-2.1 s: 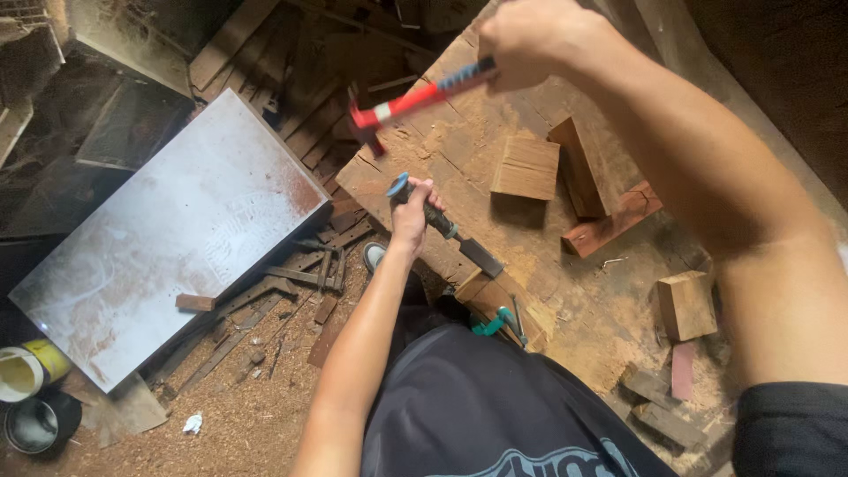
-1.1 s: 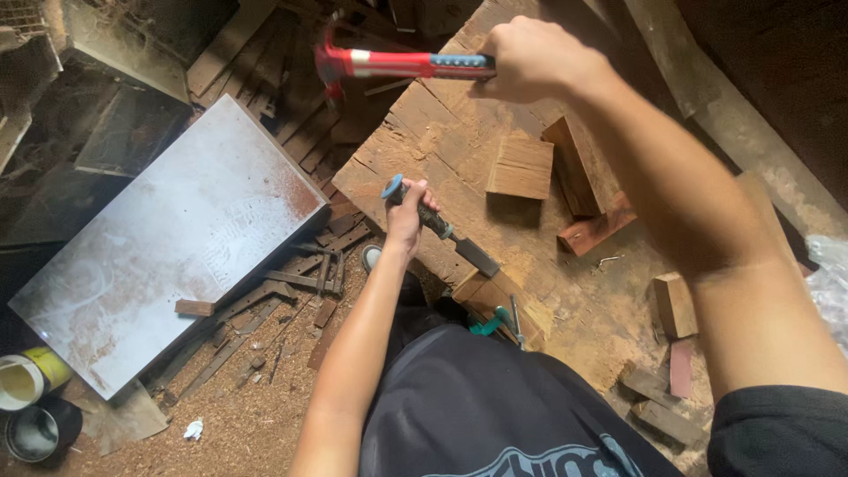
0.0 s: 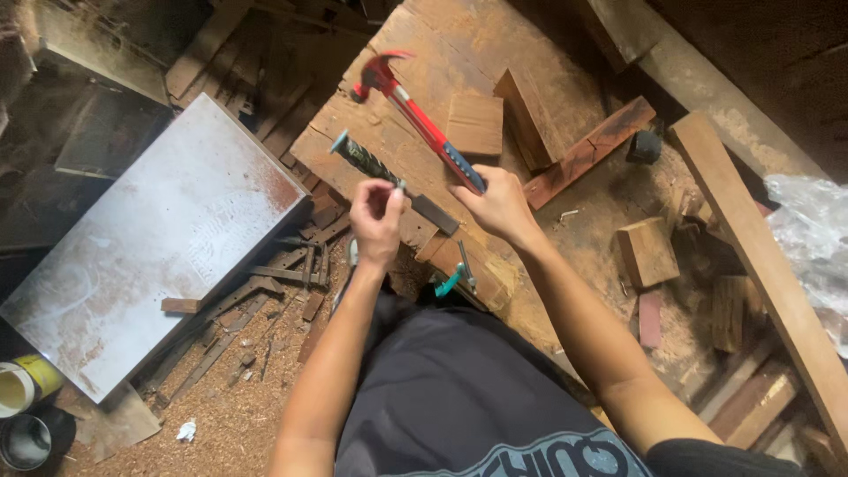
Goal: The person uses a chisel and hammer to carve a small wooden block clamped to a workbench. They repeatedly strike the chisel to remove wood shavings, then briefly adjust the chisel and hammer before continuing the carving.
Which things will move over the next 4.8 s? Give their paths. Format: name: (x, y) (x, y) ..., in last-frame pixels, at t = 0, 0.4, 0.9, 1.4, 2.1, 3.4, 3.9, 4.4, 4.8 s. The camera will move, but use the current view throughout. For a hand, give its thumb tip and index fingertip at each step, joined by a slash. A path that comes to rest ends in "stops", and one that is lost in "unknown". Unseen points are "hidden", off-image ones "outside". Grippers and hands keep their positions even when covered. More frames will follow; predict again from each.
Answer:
red claw hammer: (419, 119) (385, 142) (334, 154) (316, 195) (287, 175) (284, 173) (289, 175) (285, 168) (287, 162)
chisel with black handle and blue cap: (395, 184) (389, 166) (422, 176) (416, 181) stops
left hand: (399, 193)/(391, 188) (417, 178)/(406, 153) (330, 185)/(351, 168) (322, 200)/(334, 214) (279, 174)/(301, 190) (281, 164)/(296, 194) (287, 170)/(293, 203) (282, 159)/(287, 193) (279, 155)/(289, 182)
right hand: (452, 185)/(465, 182) (416, 202)/(430, 200) (386, 186)/(405, 159) (377, 166)/(388, 146) (374, 166)/(389, 155) (374, 163)/(388, 151) (372, 164)/(387, 153) stops

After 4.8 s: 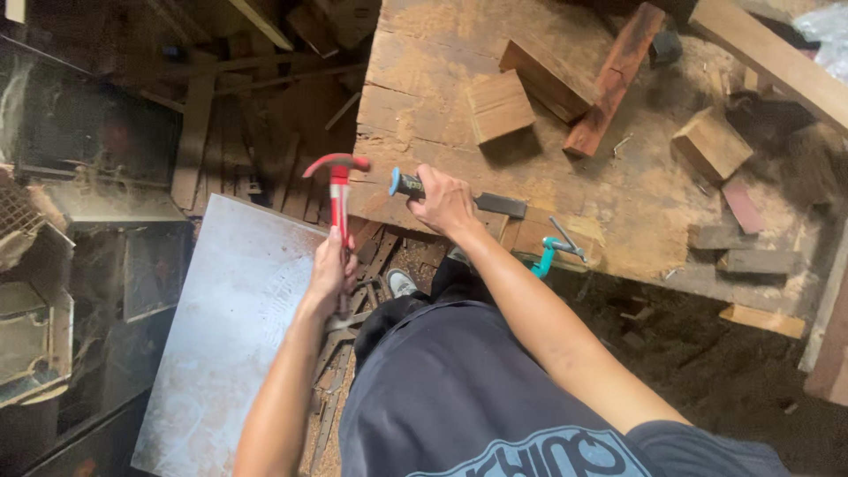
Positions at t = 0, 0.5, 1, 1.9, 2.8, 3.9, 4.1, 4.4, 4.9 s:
red claw hammer: (341, 232) (343, 236) (353, 245) (349, 235) (346, 245) (342, 239) (353, 240) (328, 248) (339, 249)
left hand: (331, 229)/(349, 248) (337, 232)/(355, 255) (349, 233)/(367, 259) (337, 231)/(358, 251) (347, 236)/(356, 268) (344, 240)/(361, 234) (359, 241)/(359, 220) (322, 226)/(330, 230) (326, 223)/(338, 229)

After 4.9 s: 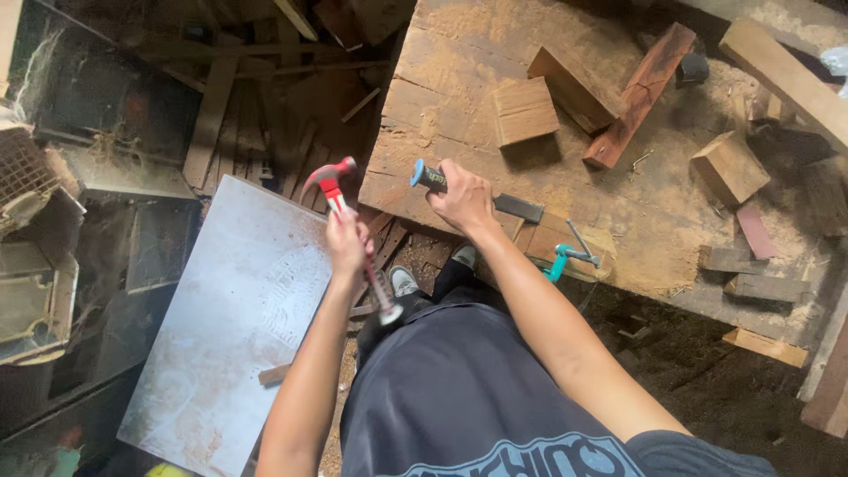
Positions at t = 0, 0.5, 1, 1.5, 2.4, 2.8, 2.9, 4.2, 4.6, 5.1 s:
red claw hammer: (354, 236) (354, 233) (354, 222) (358, 227) (359, 229) (351, 223) (354, 221) (344, 219) (353, 234) (339, 220)
left hand: (344, 209)/(354, 216) (374, 197)/(373, 212) (362, 188)/(368, 201) (377, 193)/(377, 214) (372, 200)/(374, 217) (365, 188)/(370, 206) (363, 186)/(364, 204) (345, 186)/(349, 202) (367, 199)/(369, 216) (335, 191)/(341, 209)

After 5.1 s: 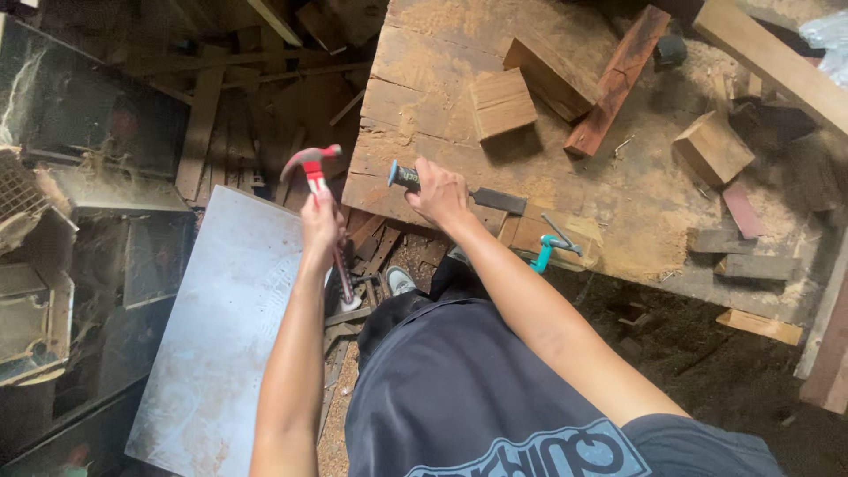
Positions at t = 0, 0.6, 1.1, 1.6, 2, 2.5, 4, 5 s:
red claw hammer: (327, 223) (331, 222) (335, 224) (340, 231) (329, 228) (344, 234) (325, 216) (320, 210)
left hand: (322, 193)/(329, 211) (324, 190)/(332, 207) (350, 194)/(351, 212) (352, 198)/(354, 216) (349, 195)/(351, 214) (352, 197)/(353, 215) (342, 181)/(347, 202) (327, 179)/(333, 201)

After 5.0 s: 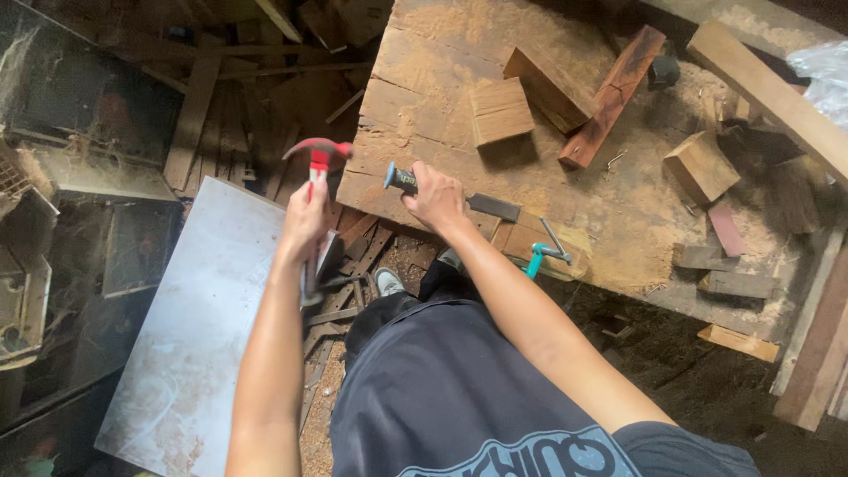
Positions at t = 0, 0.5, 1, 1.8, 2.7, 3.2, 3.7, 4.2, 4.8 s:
red claw hammer: (314, 212) (329, 232) (330, 224) (324, 226) (331, 237) (328, 234) (329, 231) (333, 233) (326, 232)
left hand: (321, 181)/(327, 203) (349, 194)/(351, 209) (337, 189)/(344, 208) (346, 199)/(351, 218) (345, 204)/(352, 222) (329, 200)/(336, 218) (337, 195)/(343, 218) (329, 203)/(335, 215) (315, 207)/(329, 220)

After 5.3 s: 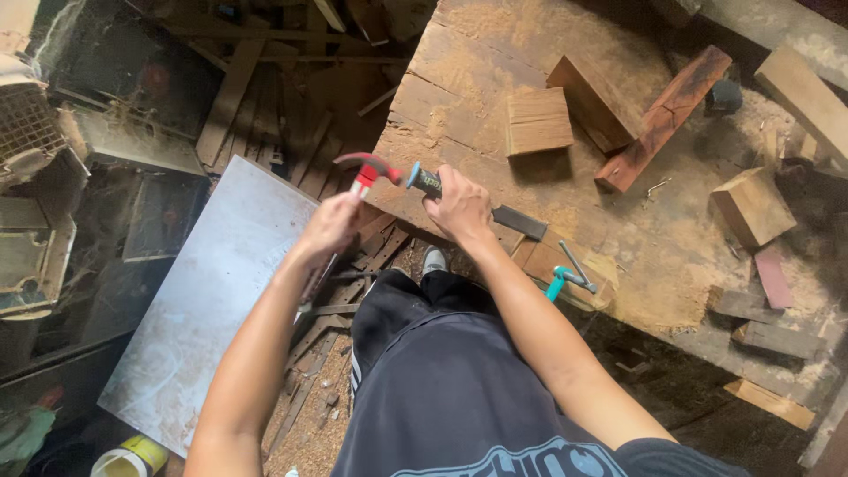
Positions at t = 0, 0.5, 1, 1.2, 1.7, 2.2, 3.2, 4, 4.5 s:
red claw hammer: (341, 223) (341, 217) (342, 221) (345, 220) (335, 214) (358, 230) (344, 212) (339, 219) (351, 222)
left hand: (363, 193)/(363, 217) (346, 195)/(352, 206) (362, 190)/(368, 213) (360, 183)/(360, 206) (330, 177)/(345, 197) (372, 189)/(374, 218) (356, 185)/(360, 208) (335, 183)/(346, 205) (366, 191)/(367, 216)

